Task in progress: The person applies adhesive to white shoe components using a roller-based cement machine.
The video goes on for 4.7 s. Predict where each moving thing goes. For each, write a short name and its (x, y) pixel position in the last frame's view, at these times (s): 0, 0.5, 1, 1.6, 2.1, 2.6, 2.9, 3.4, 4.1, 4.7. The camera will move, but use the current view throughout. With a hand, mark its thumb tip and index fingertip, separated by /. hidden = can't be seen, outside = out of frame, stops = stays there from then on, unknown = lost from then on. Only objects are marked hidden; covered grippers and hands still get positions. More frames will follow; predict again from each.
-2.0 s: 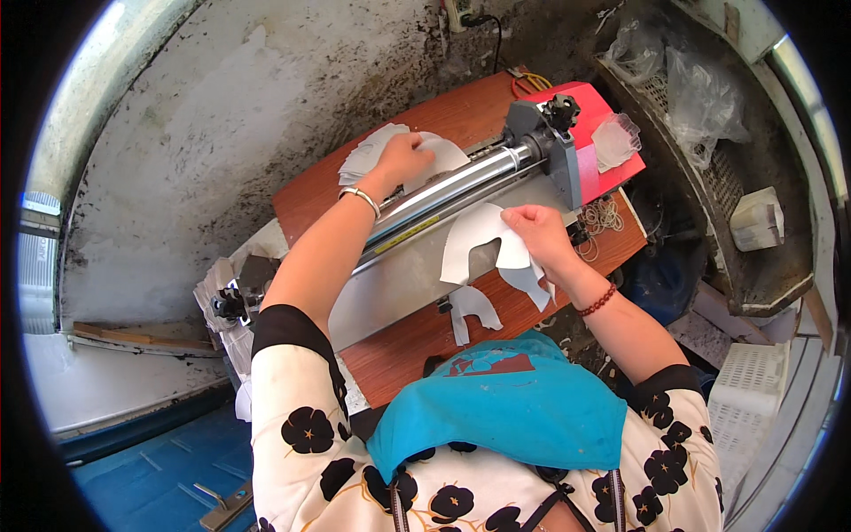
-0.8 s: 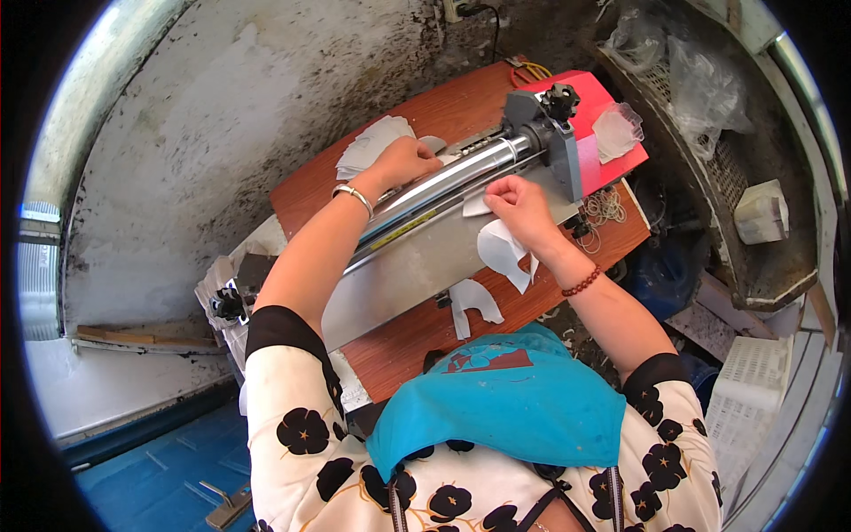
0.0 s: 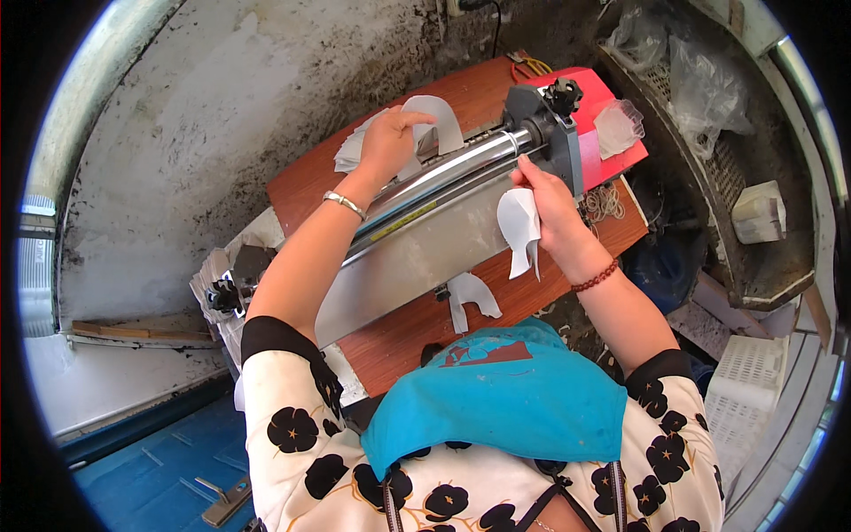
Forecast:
bunch of white curved shoe pieces: (418, 140) (460, 203) (424, 194) (429, 214) (434, 235) (494, 218) (403, 110) (443, 140) (443, 140) (411, 144)
white U-shaped shoe piece: (519, 223) (531, 158) (503, 160) (524, 139) (553, 126) (557, 133) (481, 218) (472, 214) (459, 220) (439, 118)
left hand: (408, 126)/(429, 110) (509, 149)/(502, 148) (490, 141)/(478, 153) (493, 158)/(481, 156) (495, 176)/(489, 181) (490, 209)/(488, 207) (394, 111)/(387, 102) (436, 154)/(430, 153) (449, 151)/(439, 157) (415, 123)/(409, 119)
right hand: (525, 155)/(515, 178) (555, 73)/(535, 97) (531, 154)/(526, 150) (549, 133)/(539, 139) (582, 109)/(569, 110) (594, 127)/(581, 107) (505, 206)/(499, 188) (490, 198)/(503, 197) (498, 208)/(500, 200) (487, 298)/(495, 286)

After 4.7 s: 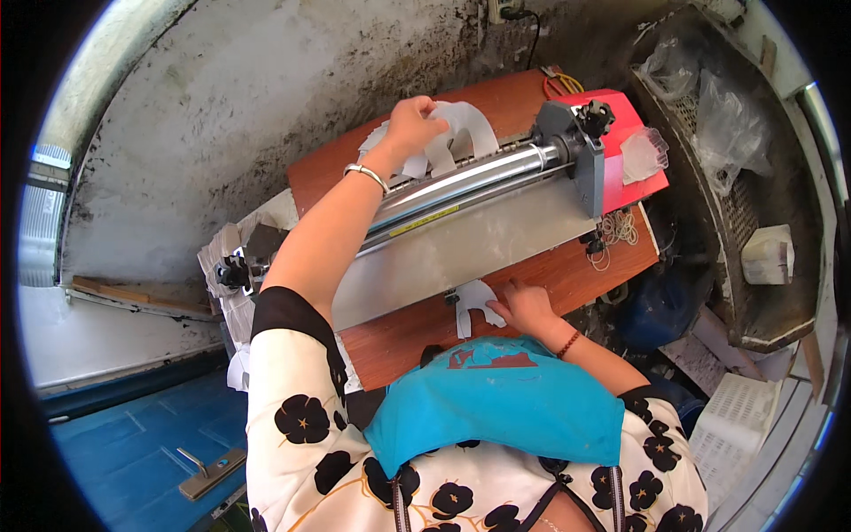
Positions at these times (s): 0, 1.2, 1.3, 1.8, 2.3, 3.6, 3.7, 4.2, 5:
bunch of white curved shoe pieces: (436, 144) (462, 143) (468, 143) (474, 99) (479, 210) (467, 216) (469, 217) (495, 233) (499, 237)
white U-shaped shoe piece: (475, 297) (496, 226) (494, 218) (514, 182) (531, 142) (571, 161) (573, 166) (599, 154) (586, 158)
left hand: (443, 123)/(437, 118) (447, 150)/(453, 152) (455, 157)/(455, 162) (466, 111)/(468, 108) (523, 145)/(522, 151) (525, 173)/(513, 167) (528, 176)/(515, 171) (537, 179)/(545, 178) (550, 187)/(545, 199)
right hand: (493, 306)/(502, 294) (521, 230)/(513, 225) (518, 223)/(509, 216) (550, 201)/(537, 186) (582, 145)/(568, 127) (584, 177)/(575, 137) (576, 171)/(572, 146) (601, 152)/(587, 137) (607, 138)/(593, 139)

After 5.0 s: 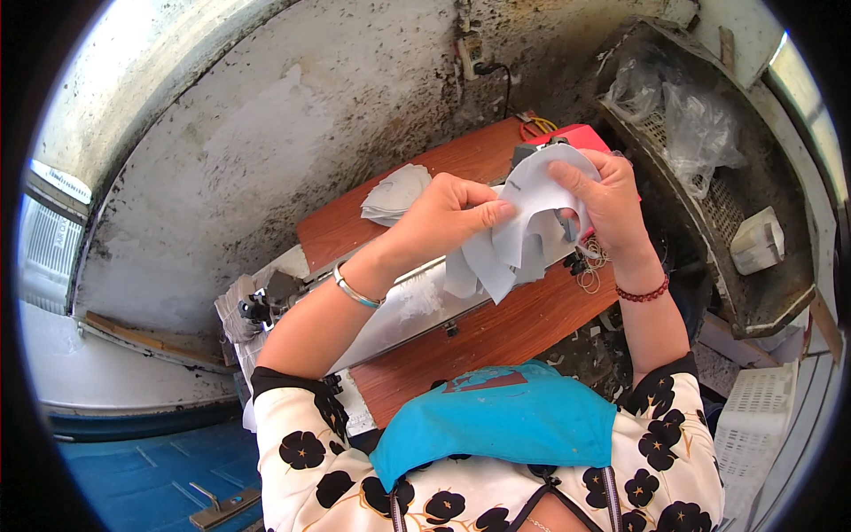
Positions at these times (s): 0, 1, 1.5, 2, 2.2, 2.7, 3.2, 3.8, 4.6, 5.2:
bunch of white curved shoe pieces: (479, 263) (451, 261) (424, 184) (432, 151) (448, 167) (454, 193) (445, 186) (425, 175) (446, 172) (419, 153)
white U-shaped shoe piece: (537, 186) (531, 220) (483, 272) (488, 273) (488, 275) (469, 266) (462, 199) hidden hidden hidden
white U-shaped shoe piece: hidden hidden hidden hidden hidden hidden hidden hidden (450, 189) (484, 269)
left hand: (515, 216)/(514, 228) (445, 244)/(456, 240) (409, 167)/(418, 162) (412, 154)/(425, 146) (427, 176)/(439, 169) (447, 205)/(445, 206) (447, 200)/(442, 202) (420, 155)/(416, 160) (438, 147)/(434, 152) (407, 160)/(418, 152)
right hand: (555, 167)/(546, 170) (537, 206)/(530, 214) (486, 260)/(489, 259) (501, 273)/(502, 258) (502, 285)/(500, 264) (486, 272)/(486, 255) (488, 260)/(491, 249) (496, 265)/(494, 251) (497, 209)/(491, 189) (510, 268)/(499, 254)

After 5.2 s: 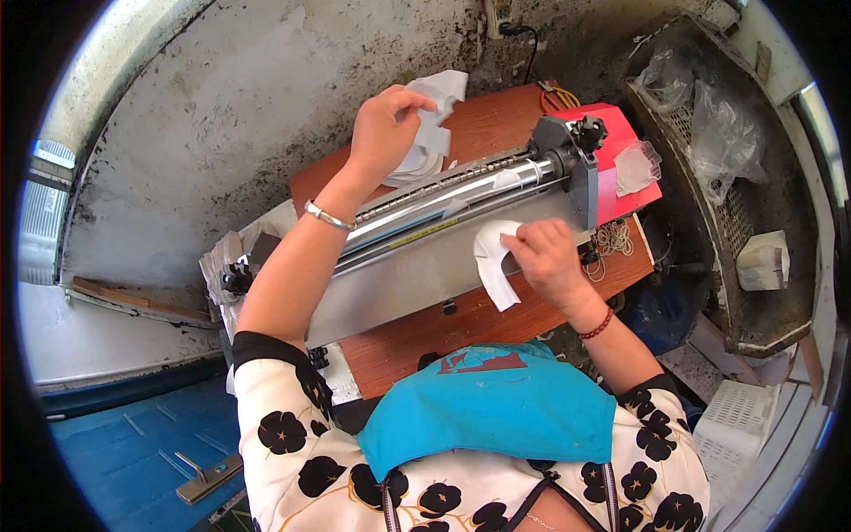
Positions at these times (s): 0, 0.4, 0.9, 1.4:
bunch of white curved shoe pieces: (432, 113) (456, 159) (460, 159) (434, 144)
white U-shaped shoe piece: (492, 247) (468, 238) (499, 209) (447, 128)
left hand: (418, 119)/(432, 111) (447, 173)/(446, 173) (458, 177)/(451, 181) (423, 137)/(421, 131)
right hand: (520, 250)/(510, 234) (499, 243)/(492, 231) (495, 245)/(488, 232) (505, 264)/(495, 251)

